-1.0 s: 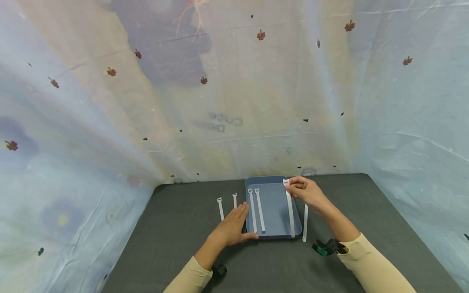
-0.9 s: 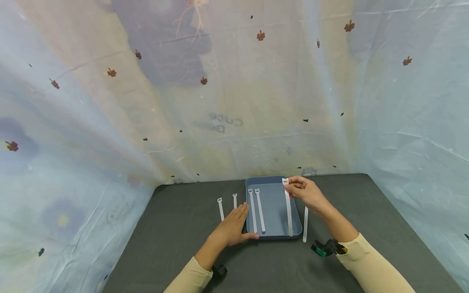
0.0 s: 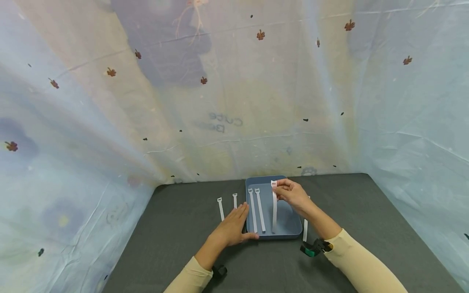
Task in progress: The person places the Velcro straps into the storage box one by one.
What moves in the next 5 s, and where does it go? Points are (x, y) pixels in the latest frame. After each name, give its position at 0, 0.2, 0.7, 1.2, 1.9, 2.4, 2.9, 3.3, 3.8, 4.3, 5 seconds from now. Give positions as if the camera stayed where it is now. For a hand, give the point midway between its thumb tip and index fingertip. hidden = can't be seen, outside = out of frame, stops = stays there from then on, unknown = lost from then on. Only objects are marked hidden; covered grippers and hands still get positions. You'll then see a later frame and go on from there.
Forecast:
right hand: (271, 187) (269, 186) (265, 185) (262, 188) (262, 191) (262, 193) (263, 193) (263, 193) (263, 193) (263, 190) (273, 188)

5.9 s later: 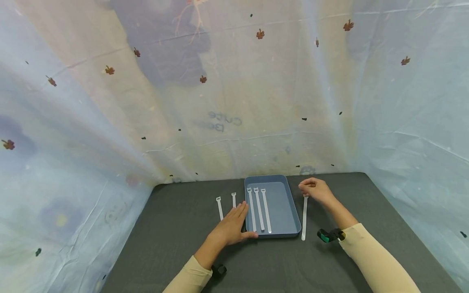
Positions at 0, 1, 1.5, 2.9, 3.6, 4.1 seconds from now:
right hand: (297, 187) (307, 197) (306, 198) (305, 199) (303, 196) (300, 190)

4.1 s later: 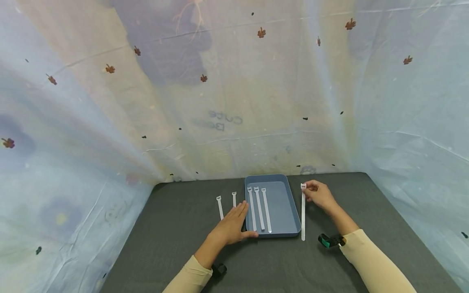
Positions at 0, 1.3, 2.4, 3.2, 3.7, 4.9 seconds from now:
white Velcro strap: (303, 212) (301, 197) (282, 206) (279, 201) (278, 205) (274, 208)
right hand: (301, 190) (297, 182) (278, 190) (275, 179) (272, 183) (268, 189)

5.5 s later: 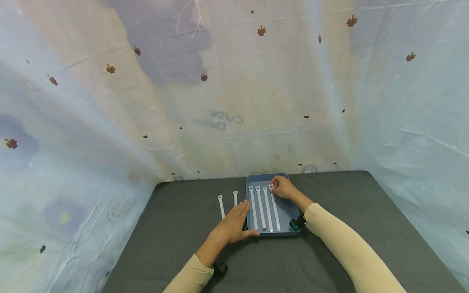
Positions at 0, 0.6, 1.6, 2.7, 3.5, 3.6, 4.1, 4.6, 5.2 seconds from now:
right hand: (269, 189) (269, 189) (269, 189) (275, 186) (287, 197) (287, 199) (289, 212) (288, 217) (288, 217)

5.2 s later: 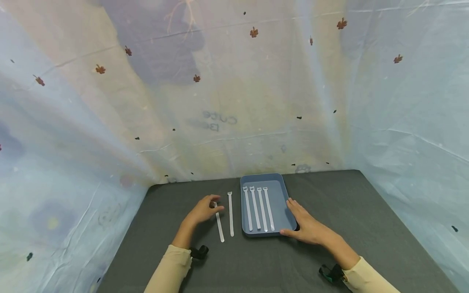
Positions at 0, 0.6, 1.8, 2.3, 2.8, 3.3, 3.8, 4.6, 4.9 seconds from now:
white Velcro strap: (219, 221) (219, 221) (217, 218) (217, 218) (218, 218) (218, 220) (218, 219) (226, 213) (226, 203)
left hand: (218, 204) (214, 203) (211, 203) (211, 203) (210, 202) (209, 200) (210, 198) (216, 193) (218, 187)

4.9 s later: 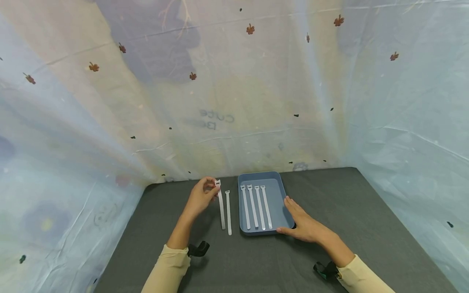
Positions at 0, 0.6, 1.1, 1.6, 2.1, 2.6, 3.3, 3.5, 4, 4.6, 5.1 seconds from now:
white Velcro strap: (221, 205) (229, 195) (245, 196) (260, 198) (272, 198) (276, 202) (281, 204) stops
left hand: (215, 186) (223, 178) (239, 179) (255, 181) (265, 182) (266, 180) (269, 182) (269, 183) (271, 186) stops

